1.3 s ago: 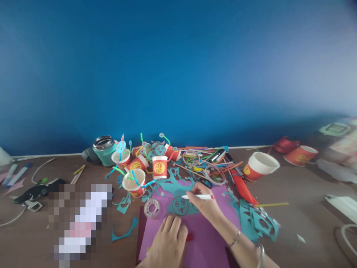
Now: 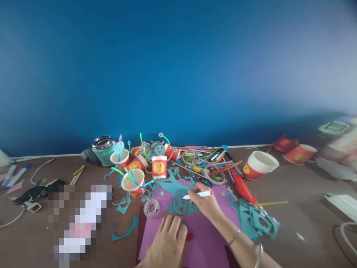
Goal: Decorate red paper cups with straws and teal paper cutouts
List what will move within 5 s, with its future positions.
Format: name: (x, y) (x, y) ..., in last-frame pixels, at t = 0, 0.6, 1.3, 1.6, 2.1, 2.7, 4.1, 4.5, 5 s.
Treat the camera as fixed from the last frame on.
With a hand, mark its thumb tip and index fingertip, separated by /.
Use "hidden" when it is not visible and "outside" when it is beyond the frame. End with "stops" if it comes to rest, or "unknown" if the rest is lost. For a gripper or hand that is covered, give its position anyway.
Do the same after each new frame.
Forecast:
white marker with red end: (199, 195) (200, 194) (202, 193) (196, 197) (194, 196) (193, 196) (210, 193) (210, 193) (206, 195)
right hand: (189, 191)/(195, 198) (191, 191)/(196, 197) (192, 187)/(197, 195) (186, 193)/(191, 200) (185, 193)/(190, 200) (183, 193)/(188, 200) (198, 184)/(202, 192) (199, 183)/(200, 189) (193, 189)/(199, 198)

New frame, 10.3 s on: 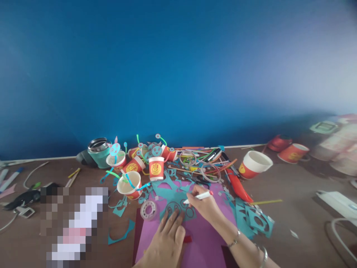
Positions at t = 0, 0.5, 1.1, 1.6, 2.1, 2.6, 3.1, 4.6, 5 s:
left hand: (180, 237)/(183, 234) (180, 237)/(182, 234) (180, 238)/(182, 235) (180, 238)/(183, 235) (179, 238)/(182, 234) (175, 241)/(181, 225) stops

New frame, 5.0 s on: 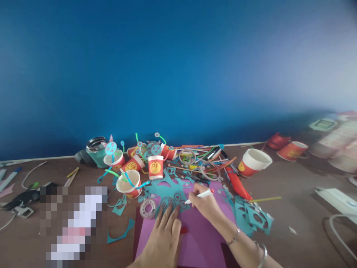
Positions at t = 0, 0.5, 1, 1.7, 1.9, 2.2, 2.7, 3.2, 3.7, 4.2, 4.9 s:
white marker with red end: (200, 197) (200, 197) (199, 197) (198, 197) (198, 197) (199, 197) (199, 196) (199, 197) (202, 204) (201, 210) (194, 174)
red marker cap: (184, 231) (184, 231) (184, 231) (184, 231) (184, 231) (184, 231) (184, 231) (184, 231) (179, 220) (181, 224) (191, 189)
left hand: (176, 238)/(180, 224) (173, 237)/(180, 224) (173, 237)/(180, 223) (174, 238)/(181, 223) (172, 238)/(180, 224) (174, 238)/(180, 224) (175, 239)/(180, 224) (170, 238)/(181, 224) (174, 223)/(179, 224) (176, 226)/(178, 229) (171, 213)/(176, 210)
right hand: (190, 195)/(195, 199) (190, 194)/(195, 200) (189, 195)/(194, 200) (188, 194)/(194, 201) (188, 194)/(195, 200) (190, 195)/(195, 201) (190, 194)/(195, 199) (190, 194)/(195, 199) (189, 197)/(198, 203) (187, 203)/(188, 219) (185, 168)/(191, 181)

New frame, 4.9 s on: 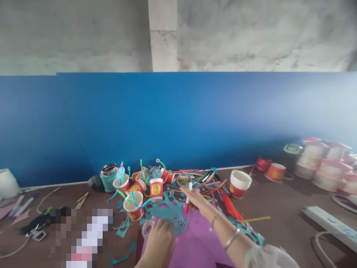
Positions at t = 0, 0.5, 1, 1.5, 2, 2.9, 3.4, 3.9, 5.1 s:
white marker with red end: (189, 194) (170, 195) hidden hidden hidden hidden hidden hidden hidden
red marker cap: (187, 208) (170, 208) hidden hidden hidden hidden hidden hidden hidden
teal paper with drawn face and circles: (168, 214) (168, 214) (174, 207) (181, 194) (164, 190) (168, 194) (172, 196) hidden (165, 197)
black-handled scissors: (193, 198) (192, 198) (198, 205) (198, 196) (193, 217) (186, 217) (187, 218) (194, 217) (188, 222)
left hand: (170, 235)/(174, 233) (168, 232)/(174, 231) (170, 219)/(176, 218) (178, 213)/(175, 223) (165, 202)/(168, 211) (168, 202)/(173, 210) (171, 204)/(174, 211) unknown
right hand: (181, 189)/(187, 201) (200, 208)/(192, 201) (196, 201)/(194, 203) (193, 200)/(196, 189) (187, 219)/(188, 216) (177, 224)/(183, 220) (176, 221)/(180, 220) (194, 225)/(191, 224) (178, 227)/(183, 223)

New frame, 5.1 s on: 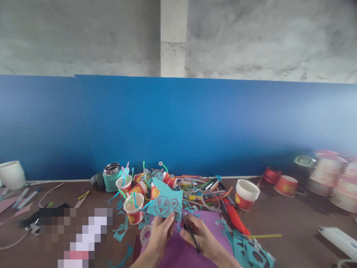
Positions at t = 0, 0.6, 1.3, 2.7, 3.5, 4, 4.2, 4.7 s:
teal paper with drawn face and circles: (166, 201) (167, 202) (170, 204) (176, 196) (177, 209) stops
black-handled scissors: (189, 230) (189, 227) (191, 225) (198, 221) (189, 231) stops
left hand: (177, 210)/(169, 233) (177, 212)/(171, 228) (179, 215)/(174, 229) (174, 209)/(170, 218) (176, 211)/(174, 221) (177, 213)/(176, 221) stops
right hand: (179, 234)/(183, 231) (179, 231)/(180, 228) (181, 227)/(183, 225) (189, 227)/(194, 227) (185, 239)/(186, 237) stops

